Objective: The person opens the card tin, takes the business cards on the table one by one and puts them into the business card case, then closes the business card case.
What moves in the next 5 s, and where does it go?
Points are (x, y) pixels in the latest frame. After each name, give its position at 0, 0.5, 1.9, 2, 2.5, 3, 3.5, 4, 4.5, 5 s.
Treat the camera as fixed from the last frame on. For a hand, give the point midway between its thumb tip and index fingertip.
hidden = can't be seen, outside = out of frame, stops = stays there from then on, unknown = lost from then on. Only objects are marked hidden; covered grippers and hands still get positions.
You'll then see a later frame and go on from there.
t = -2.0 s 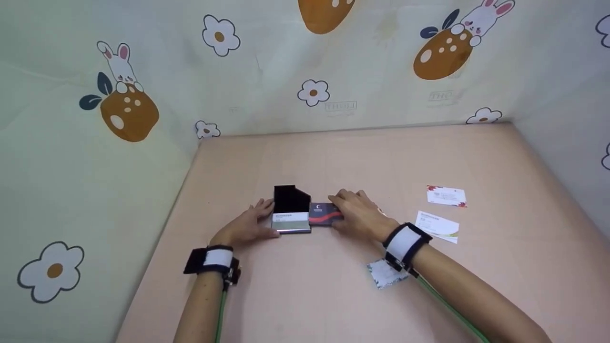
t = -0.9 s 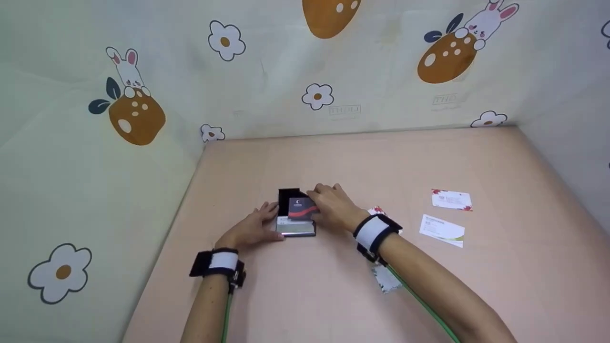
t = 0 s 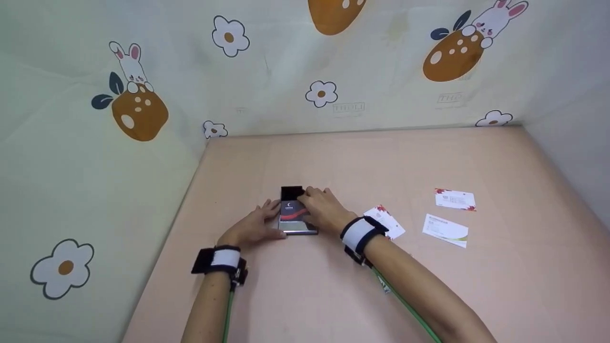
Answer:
right hand: (296, 212) (294, 219) (296, 234) (296, 234) (313, 231) (347, 229) (369, 227) (381, 229) stops

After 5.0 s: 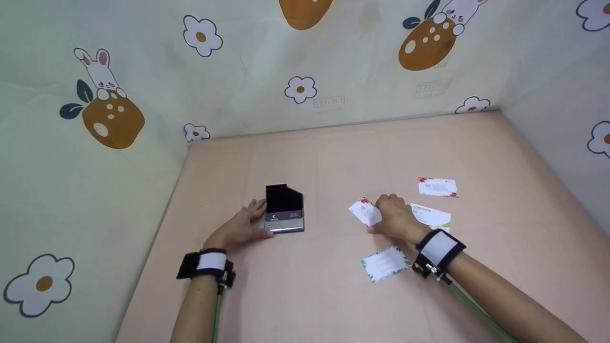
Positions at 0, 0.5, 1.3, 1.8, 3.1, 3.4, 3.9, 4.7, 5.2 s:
white business card with red flowers: (368, 213) (365, 215) (362, 217) (357, 212) (327, 214) (320, 211) (305, 207) (292, 207) (283, 205)
right hand: (369, 221) (366, 220) (366, 227) (360, 219) (331, 222) (323, 220) (308, 215) (295, 212) (287, 211)

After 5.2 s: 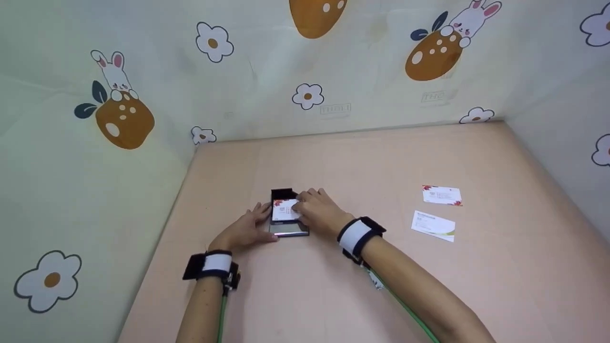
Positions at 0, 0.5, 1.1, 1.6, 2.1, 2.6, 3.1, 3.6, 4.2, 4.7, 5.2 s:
white business card with green leafy border: (378, 277) (378, 277) (378, 277) (378, 277) (378, 277) (378, 277) (378, 277) (378, 277) (378, 277) (413, 271) (415, 271)
right hand: (293, 216) (291, 217) (292, 223) (292, 231) (291, 234) (290, 235) (305, 246) (325, 254) (365, 269) (388, 274) (398, 271)

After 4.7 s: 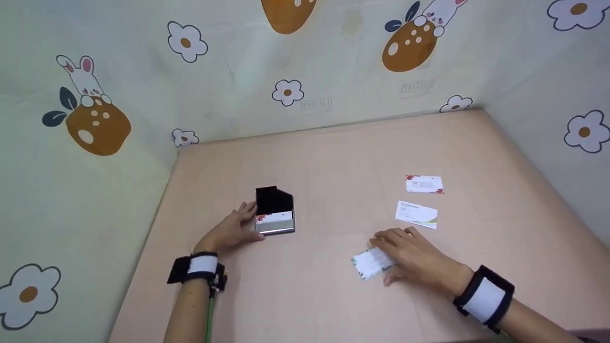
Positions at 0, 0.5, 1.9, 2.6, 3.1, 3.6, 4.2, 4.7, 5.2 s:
white business card with green leafy border: (375, 261) (377, 261) (376, 263) (377, 261) (369, 260) (356, 250) (342, 230) (326, 224) (305, 218)
right hand: (374, 265) (383, 261) (384, 263) (382, 263) (378, 260) (370, 250) (355, 233) (339, 227) (319, 219)

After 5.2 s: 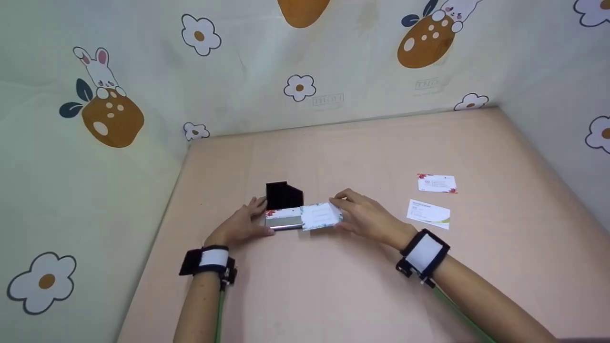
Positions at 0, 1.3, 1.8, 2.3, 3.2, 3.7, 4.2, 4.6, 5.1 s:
white business card with green leafy border: (322, 215) (290, 208) (286, 205) (284, 205) (283, 210) stops
right hand: (329, 216) (295, 209) (290, 206) (286, 210) (276, 219) (275, 230) (275, 233) (279, 236) (314, 233)

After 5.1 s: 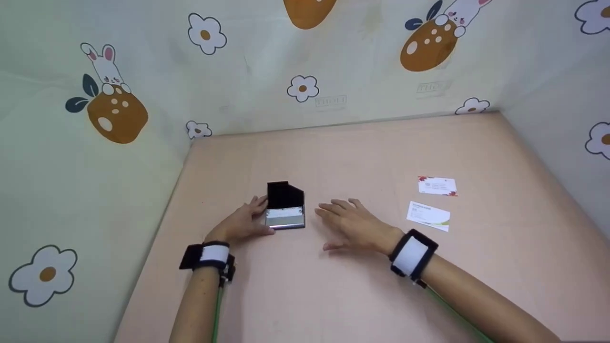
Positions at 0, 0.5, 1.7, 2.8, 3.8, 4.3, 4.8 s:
right hand: (315, 232) (333, 229) (393, 225) (430, 217) stops

